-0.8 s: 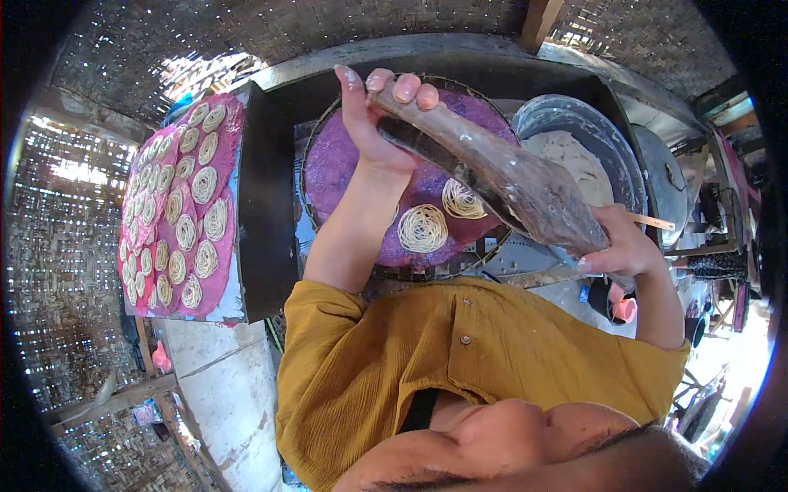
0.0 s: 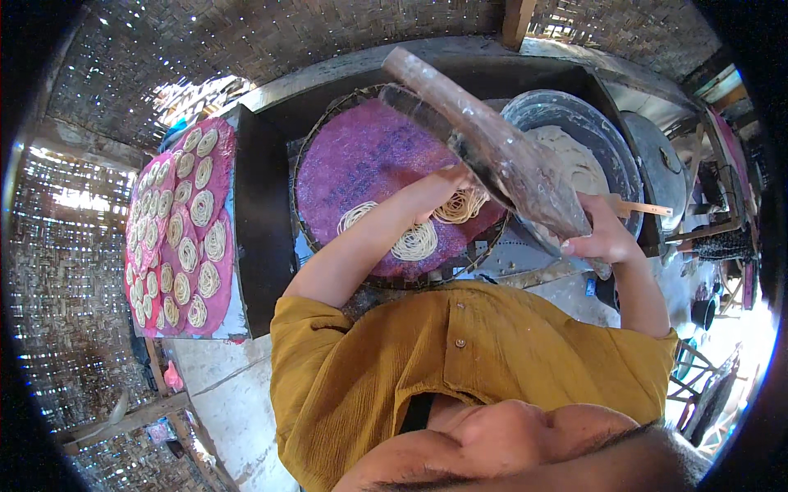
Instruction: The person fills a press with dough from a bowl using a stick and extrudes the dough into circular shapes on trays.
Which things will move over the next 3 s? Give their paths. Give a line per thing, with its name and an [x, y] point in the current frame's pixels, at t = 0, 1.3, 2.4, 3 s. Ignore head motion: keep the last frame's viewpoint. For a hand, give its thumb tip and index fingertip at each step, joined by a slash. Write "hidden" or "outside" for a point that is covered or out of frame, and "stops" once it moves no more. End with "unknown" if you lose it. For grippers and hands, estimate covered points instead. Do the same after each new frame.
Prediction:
wooden dough press: [495, 150] [399, 145] [380, 158] [408, 145]
left hand: [476, 168]/[485, 182] [256, 107]/[288, 67] [207, 127]/[230, 84] [417, 150]/[426, 149]
right hand: [567, 256]/[549, 204] [465, 167]/[475, 189] [476, 208]/[465, 178] [493, 201]/[486, 184]

